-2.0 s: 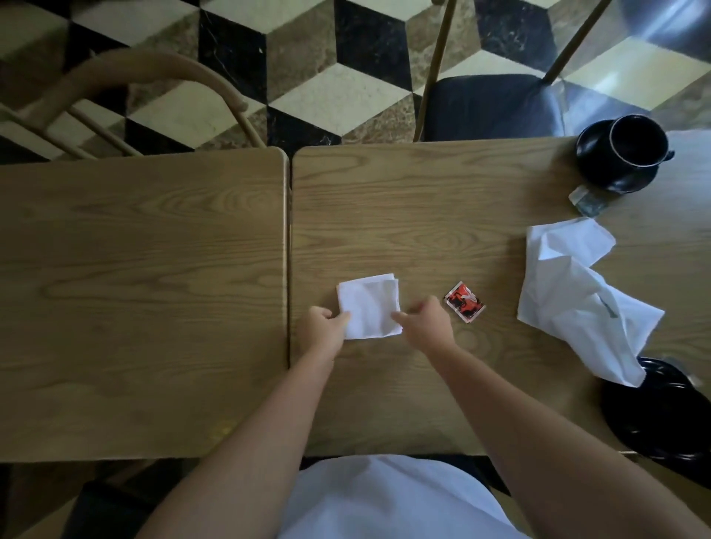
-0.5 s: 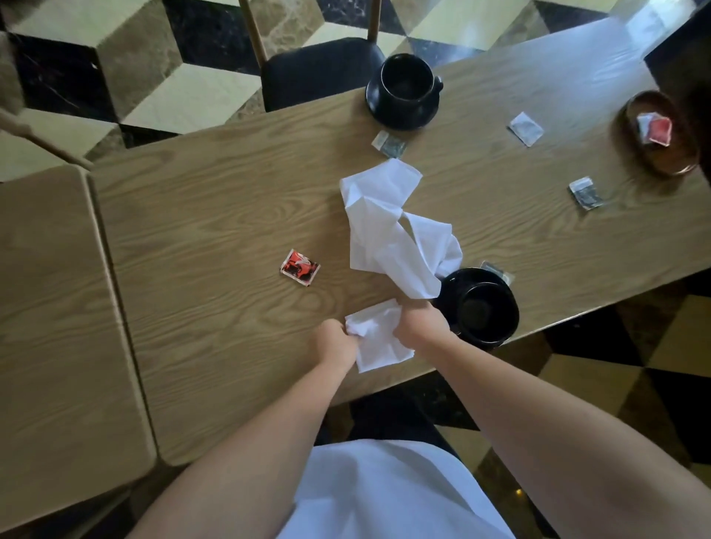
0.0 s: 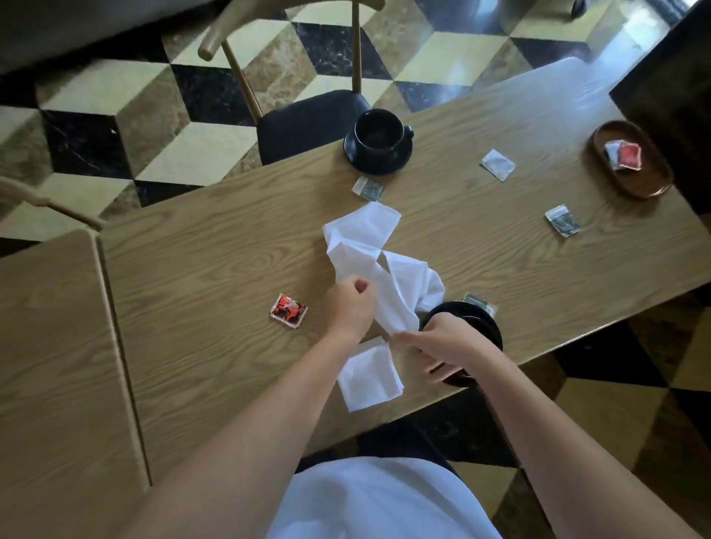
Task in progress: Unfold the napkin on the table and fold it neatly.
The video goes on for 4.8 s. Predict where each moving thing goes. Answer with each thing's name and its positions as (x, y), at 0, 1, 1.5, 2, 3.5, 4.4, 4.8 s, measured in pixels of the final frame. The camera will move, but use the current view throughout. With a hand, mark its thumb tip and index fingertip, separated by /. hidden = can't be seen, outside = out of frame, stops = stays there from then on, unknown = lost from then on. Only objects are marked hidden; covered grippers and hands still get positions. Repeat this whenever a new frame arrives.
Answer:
white cloth napkin: (380, 264) (307, 214) (142, 303) (129, 318) (185, 333) (197, 280) (202, 279)
left hand: (369, 287)/(371, 299) (257, 239)/(311, 289) outside outside (84, 445)/(93, 449) (71, 280)/(75, 279) (81, 272)/(87, 273)
right hand: (393, 336)/(417, 357) (282, 181)/(273, 207) (57, 266)/(104, 274) (207, 208)/(189, 225) (313, 357)/(307, 361) (254, 202)/(261, 213) (262, 203)/(266, 210)

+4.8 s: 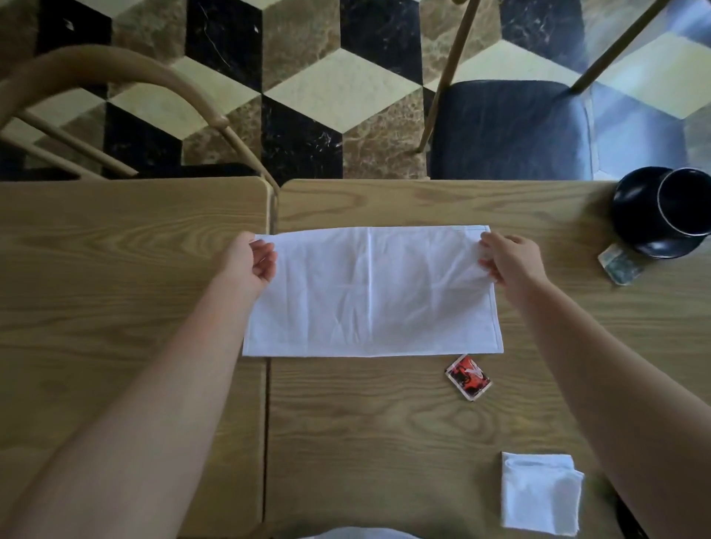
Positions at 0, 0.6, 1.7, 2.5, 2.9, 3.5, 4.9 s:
white cloth napkin: (372, 292) (372, 291) (370, 299) (370, 301) (370, 299) (346, 240) (381, 399)
left hand: (252, 237)/(261, 243) (255, 339)/(247, 350) (338, 352)/(334, 361) (340, 364)/(346, 372) (395, 343)/(396, 350) (252, 171)/(259, 173) (304, 433)/(319, 433)
right hand: (485, 237)/(483, 244) (488, 330)/(492, 334) (377, 359)/(370, 356) (460, 274)/(457, 263) (441, 255)/(450, 244) (441, 205)/(468, 228) (480, 444)/(463, 435)

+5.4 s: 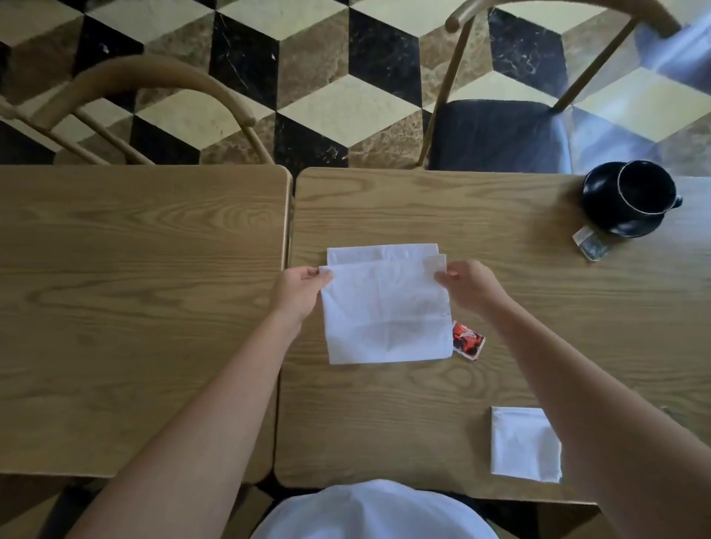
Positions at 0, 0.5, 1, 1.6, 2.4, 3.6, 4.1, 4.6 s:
white cloth napkin: (387, 306) (386, 301) (385, 297) (385, 297) (385, 300) (380, 364) (380, 344) (380, 339)
left hand: (331, 273)/(328, 279) (334, 254)/(330, 262) (345, 274)/(336, 273) (366, 353)/(367, 356) (327, 352)/(327, 356) (319, 394)/(316, 385) (313, 327)/(318, 332) (320, 315)/(320, 316)
right hand: (439, 274)/(447, 290) (433, 264)/(438, 268) (425, 266)/(436, 257) (384, 351)/(376, 349) (448, 345)/(451, 348) (447, 399)/(448, 390) (444, 327)/(436, 331) (440, 314)/(440, 315)

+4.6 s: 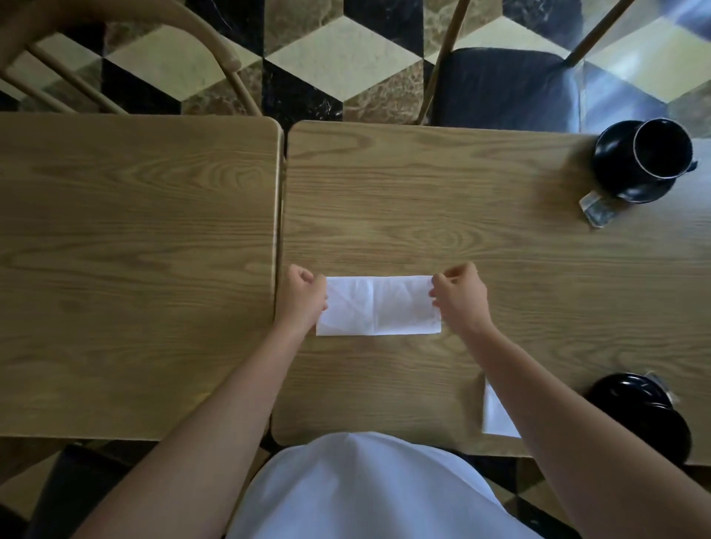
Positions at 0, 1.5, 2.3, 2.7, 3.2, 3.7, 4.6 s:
white cloth napkin: (378, 306) (376, 307) (362, 266) (380, 312) (382, 293) (380, 283) (380, 278)
left hand: (316, 281)/(316, 282) (309, 344)/(316, 346) (343, 285)/(337, 280) (359, 368)/(359, 372) (352, 316)/(357, 315) (343, 272)/(340, 272) (379, 297)/(359, 272)
right hand: (440, 280)/(440, 282) (413, 288)/(411, 277) (393, 286)/(398, 289) (396, 360)/(396, 364) (412, 303)/(403, 308) (401, 267)/(403, 267) (381, 304)/(385, 280)

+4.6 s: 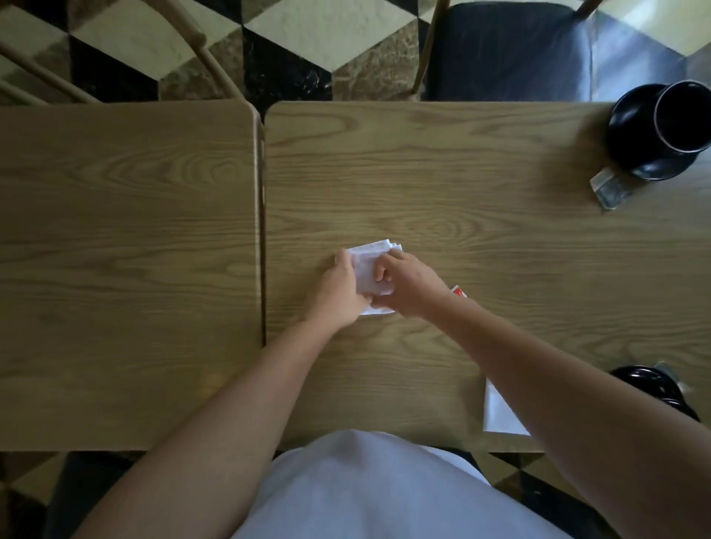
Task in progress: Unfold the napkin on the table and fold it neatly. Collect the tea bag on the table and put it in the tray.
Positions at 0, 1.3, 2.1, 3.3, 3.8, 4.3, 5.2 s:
white cloth napkin: (372, 276) (565, 497) outside outside outside stops
left hand: (371, 295)/(350, 270) (515, 459)/(518, 462) outside outside (708, 173)/(695, 181) (576, 285)/(580, 285) (467, 297)/(463, 304)
right hand: (374, 304)/(378, 277) (618, 528)/(598, 525) outside outside outside (674, 258)/(676, 259) (486, 296)/(490, 306)

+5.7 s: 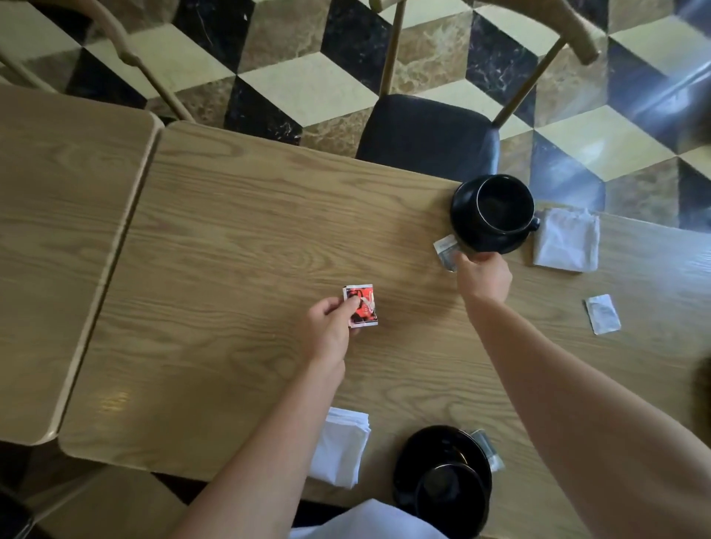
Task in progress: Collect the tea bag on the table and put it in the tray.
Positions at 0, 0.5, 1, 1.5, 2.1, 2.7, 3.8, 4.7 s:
red and black tea bag: (360, 306) (375, 314) hidden hidden hidden hidden hidden hidden
grey-green tea bag: (448, 252) (433, 269) (437, 381) (433, 397) hidden hidden hidden hidden
grey-green tea bag: (487, 450) (487, 450) (484, 445) (482, 439) (613, 407) (651, 393) hidden hidden
grey-green tea bag: (634, 420) (634, 420) (634, 420) (634, 420) (634, 420) (627, 418) (615, 359) (592, 360)
white tea bag: (603, 315) (603, 315) (603, 315) (603, 315) (603, 315) (603, 315) (603, 315) (612, 329)
left hand: (357, 301)/(352, 307) (371, 311)/(366, 312) (438, 378)/(438, 374) (438, 400)/(437, 392) (610, 386)/(601, 390) (658, 392)/(649, 384) (628, 359)/(624, 351) (602, 359)/(601, 352)
right hand: (458, 252)/(466, 260) (443, 281)/(443, 291) (469, 398)/(470, 407) (491, 445)/(488, 445) (627, 406)/(640, 416) (649, 419)/(655, 428) (661, 347)/(658, 354) (622, 338)/(621, 340)

